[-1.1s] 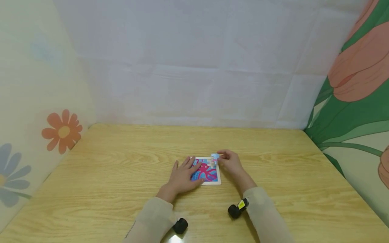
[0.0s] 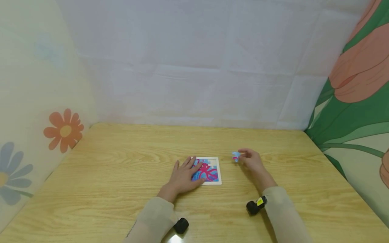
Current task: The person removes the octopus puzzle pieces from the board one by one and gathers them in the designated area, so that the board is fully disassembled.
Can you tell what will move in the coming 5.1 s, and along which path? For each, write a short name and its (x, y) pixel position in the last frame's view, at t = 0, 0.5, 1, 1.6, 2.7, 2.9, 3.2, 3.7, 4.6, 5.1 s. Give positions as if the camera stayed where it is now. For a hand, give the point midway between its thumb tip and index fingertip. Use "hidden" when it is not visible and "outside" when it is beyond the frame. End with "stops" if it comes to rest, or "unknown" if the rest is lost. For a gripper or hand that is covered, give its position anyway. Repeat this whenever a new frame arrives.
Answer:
blue corner puzzle piece with pink tentacle: (236, 156) (246, 155) (251, 154) (258, 154) stops
right hand: (226, 154) (236, 153) (242, 152) (247, 152) (250, 150) (249, 150) (250, 150) (247, 150) (249, 151) (239, 150)

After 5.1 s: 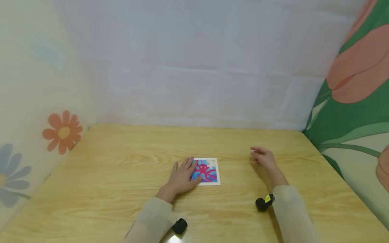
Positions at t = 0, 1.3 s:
right hand: (238, 150) (202, 155)

